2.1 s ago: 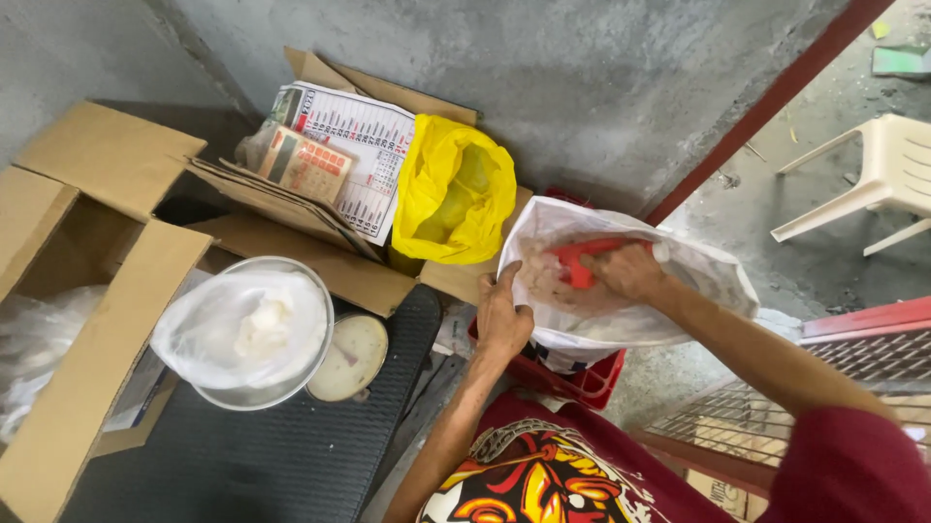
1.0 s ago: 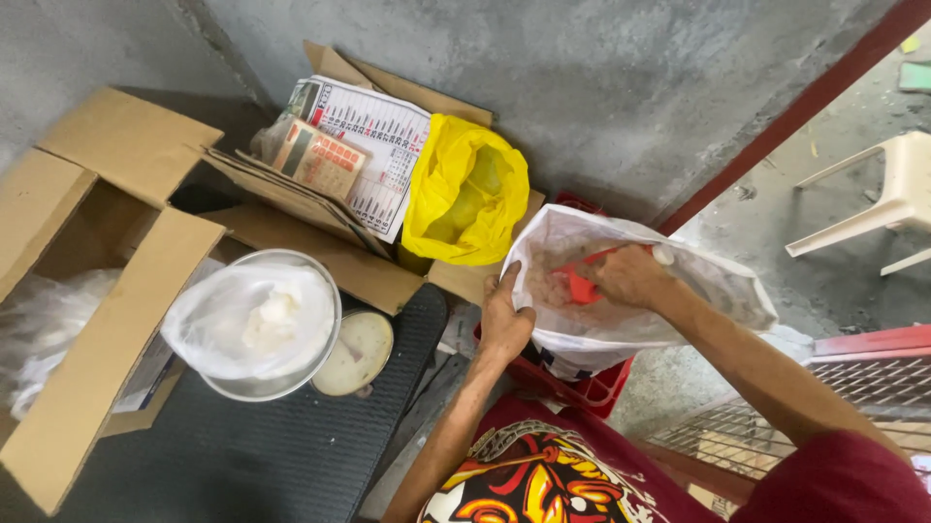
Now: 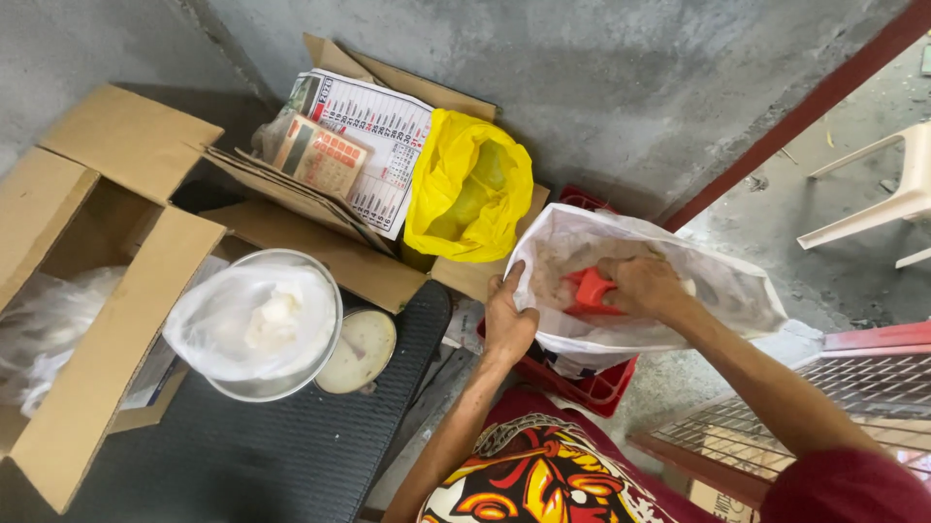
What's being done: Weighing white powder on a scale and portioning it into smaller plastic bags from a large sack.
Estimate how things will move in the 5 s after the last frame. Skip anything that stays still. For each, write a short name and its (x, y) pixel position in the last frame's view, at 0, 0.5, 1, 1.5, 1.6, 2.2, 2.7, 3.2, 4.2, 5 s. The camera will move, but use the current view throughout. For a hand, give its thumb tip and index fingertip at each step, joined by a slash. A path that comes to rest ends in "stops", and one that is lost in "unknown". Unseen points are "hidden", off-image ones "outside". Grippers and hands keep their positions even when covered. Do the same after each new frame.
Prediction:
red plastic scoop: (589, 291) (602, 255) (569, 263) (561, 269) (567, 269) (589, 263) (603, 254) (603, 256) (359, 265) (273, 286)
large white sack: (637, 291) (639, 297) (638, 293) (635, 298) (635, 298) (647, 299) (629, 299) (600, 295) (492, 399) (492, 399)
small clear plastic bag of white powder: (252, 321) (252, 321) (252, 321) (252, 321) (252, 321) (252, 321) (252, 321) (252, 321) (240, 315) (288, 295)
left hand: (527, 312)/(521, 262) (533, 292)/(516, 244) (542, 291)/(527, 242) (544, 291)/(525, 243) (543, 289)/(524, 244) (538, 266)/(545, 239) (523, 258)/(515, 225) (516, 260)/(505, 235) (257, 337)/(196, 332) (249, 327)/(237, 313)
right hand: (609, 302)/(601, 279) (615, 264)/(603, 251) (593, 260)/(585, 246) (567, 277)/(573, 248) (575, 290)/(575, 250) (598, 288)/(623, 275) (620, 286)/(639, 282) (626, 288)/(644, 280) (395, 278)/(406, 250) (285, 271)/(262, 263)

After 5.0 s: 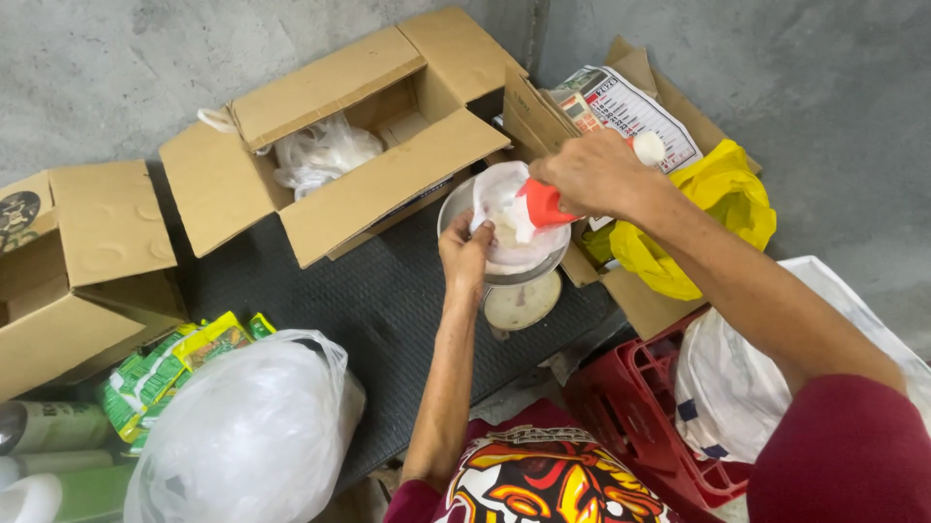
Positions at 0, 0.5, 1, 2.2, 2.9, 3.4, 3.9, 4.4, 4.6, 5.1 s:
red plastic scoop: (547, 202) (526, 207) (519, 221) (537, 216) (543, 200) (544, 197) (547, 195) (566, 197) (594, 200) (785, 279)
small clear plastic bag of white powder: (512, 221) (510, 222) (511, 224) (510, 221) (531, 232) (531, 233) (528, 233) (508, 217) (519, 217) (510, 230)
left hand: (489, 224)/(479, 209) (485, 222)/(474, 208) (484, 221)/(476, 206) (486, 226)/(481, 211) (522, 223)/(529, 217) (494, 234)/(505, 224) (503, 223)/(506, 212) (471, 215)/(465, 202) (486, 214)/(459, 186) (654, 268)/(677, 254)
right hand: (567, 196)/(551, 180) (529, 188)/(526, 187) (529, 206)/(508, 193) (555, 214)/(540, 193) (560, 209)/(539, 179) (565, 199)/(550, 173) (572, 199)/(553, 171) (593, 206)/(590, 178) (624, 209)/(630, 182) (832, 310)/(870, 290)

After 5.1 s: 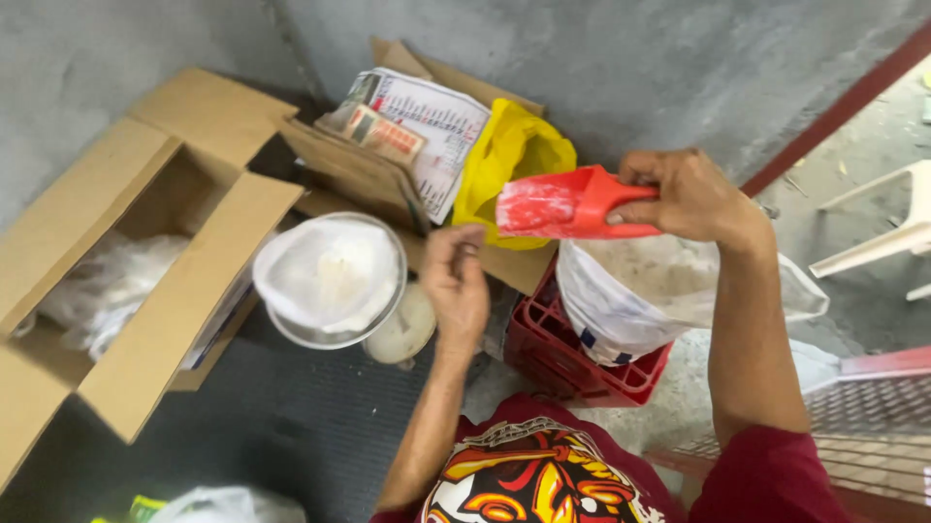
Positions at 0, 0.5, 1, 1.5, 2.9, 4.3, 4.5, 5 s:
red plastic scoop: (572, 205) (711, 274) (683, 277) (654, 279) (621, 284) (642, 254) (641, 241) (628, 224)
large white sack: (666, 295) (685, 267) (700, 271) (696, 266) (694, 274) (667, 264) (660, 264) (631, 267)
left hand: (467, 249)/(476, 229) (621, 327)/(651, 309) (630, 346)/(640, 343) (588, 272)/(562, 217) (591, 280)/(584, 253) (570, 252)/(550, 227) (560, 248)/(549, 225) (534, 246)/(526, 223)
right hand: (613, 215)/(631, 184) (736, 287)/(753, 267) (697, 274)/(696, 272) (671, 288)/(662, 271) (630, 295)/(634, 268) (665, 274)/(684, 263) (670, 268)/(682, 257) (663, 247)/(674, 238)

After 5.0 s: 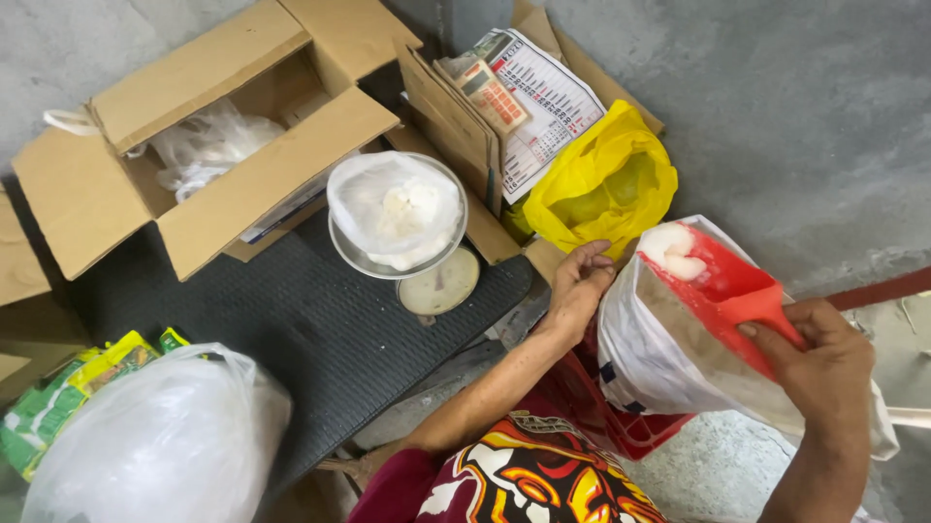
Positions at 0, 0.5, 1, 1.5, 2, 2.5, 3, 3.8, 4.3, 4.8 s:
red plastic scoop: (720, 288) (558, 210) (443, 194) (420, 209) (432, 195) (425, 197) (454, 188) (522, 189) (647, 237) (751, 352)
large white sack: (713, 331) (693, 349) (693, 349) (693, 349) (693, 349) (693, 349) (693, 349) (693, 349) (693, 349) (787, 359)
small clear plastic bag of white powder: (394, 208) (394, 208) (421, 217) (412, 218) (419, 214) (418, 216) (416, 216) (415, 207) (411, 222) (411, 222)
left hand: (609, 271)/(609, 245) (454, 226)/(433, 186) (392, 221)/(389, 218) (382, 210)/(385, 195) (383, 214)/(388, 200) (380, 214)/(382, 195) (376, 218)/(368, 200) (390, 218)/(350, 186) (534, 241)/(537, 215) (678, 321)/(682, 281)
right hand: (749, 325)/(766, 321) (600, 233)/(619, 216) (468, 201)/(461, 169) (416, 205)/(412, 194) (445, 186)/(420, 171) (449, 208)/(437, 173) (485, 200)/(491, 171) (562, 213)/(581, 181) (688, 274)/(723, 252) (768, 367)/(792, 352)

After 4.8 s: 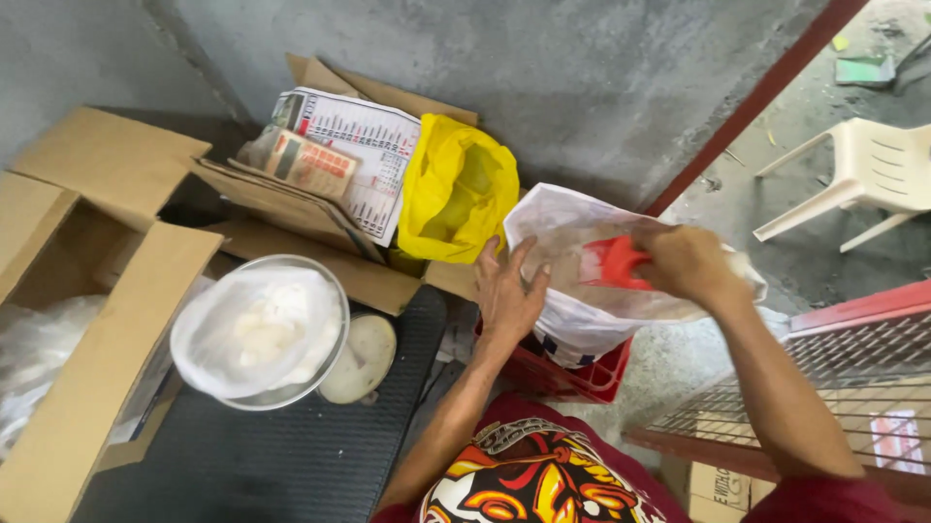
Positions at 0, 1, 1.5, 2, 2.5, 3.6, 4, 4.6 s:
red plastic scoop: (617, 263) (566, 260) (567, 280) (586, 270) (595, 253) (374, 235) (266, 284) (260, 297)
large white sack: (618, 273) (630, 267) (626, 266) (620, 269) (614, 267) (529, 321) stops
small clear plastic bag of white powder: (256, 328) (256, 328) (256, 328) (256, 328) (256, 328) (253, 312) (277, 304) (278, 302)
left hand: (546, 272)/(531, 238) (532, 304)/(518, 252) (535, 302)/(522, 253) (526, 291)/(502, 241) (527, 286)/(495, 239) (248, 333)/(169, 316) (230, 334)/(218, 330) (218, 323)/(215, 300)
right hand: (634, 268)/(644, 246) (588, 264)/(576, 256) (585, 290)/(589, 268) (616, 289)/(629, 278) (628, 275)/(640, 263) (418, 238)/(423, 214) (294, 280)/(281, 263) (264, 298)/(258, 292)

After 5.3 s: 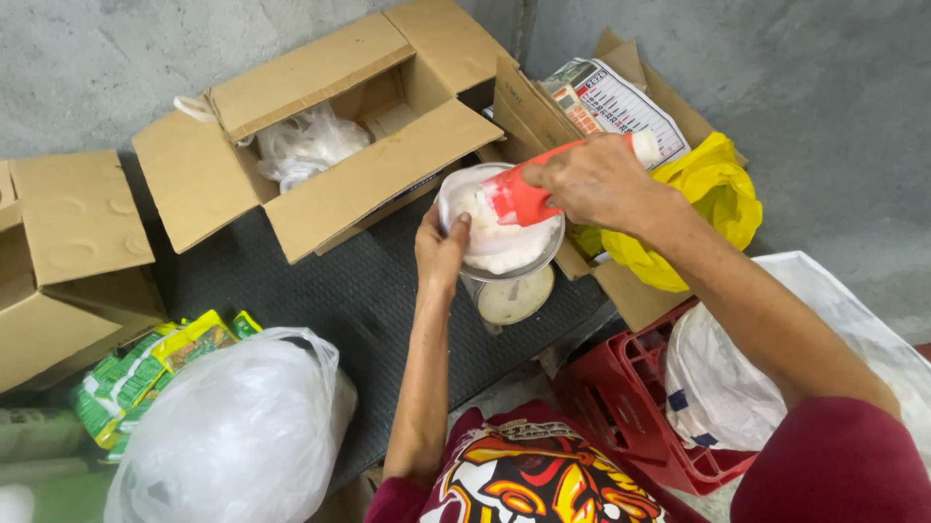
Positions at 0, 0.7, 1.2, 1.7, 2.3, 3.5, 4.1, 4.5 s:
red plastic scoop: (524, 196) (542, 194) (535, 185) (574, 181) (624, 192) (764, 354) (728, 348) (747, 358)
large white sack: (778, 356) (778, 356) (778, 356) (778, 356) (778, 356) (881, 397) (867, 398) (869, 395)
left hand: (462, 215)/(446, 200) (504, 207)/(503, 185) (478, 211)/(474, 189) (473, 197)/(470, 178) (472, 214)/(453, 183) (694, 375)/(731, 318) (696, 374)/(718, 317) (704, 365)/(716, 307)
right hand: (553, 198)/(540, 183) (567, 201)/(562, 174) (564, 191)/(550, 156) (607, 193)/(617, 168) (666, 212)/(687, 183) (780, 376)/(784, 356) (741, 369)/(750, 352) (756, 384)/(776, 367)

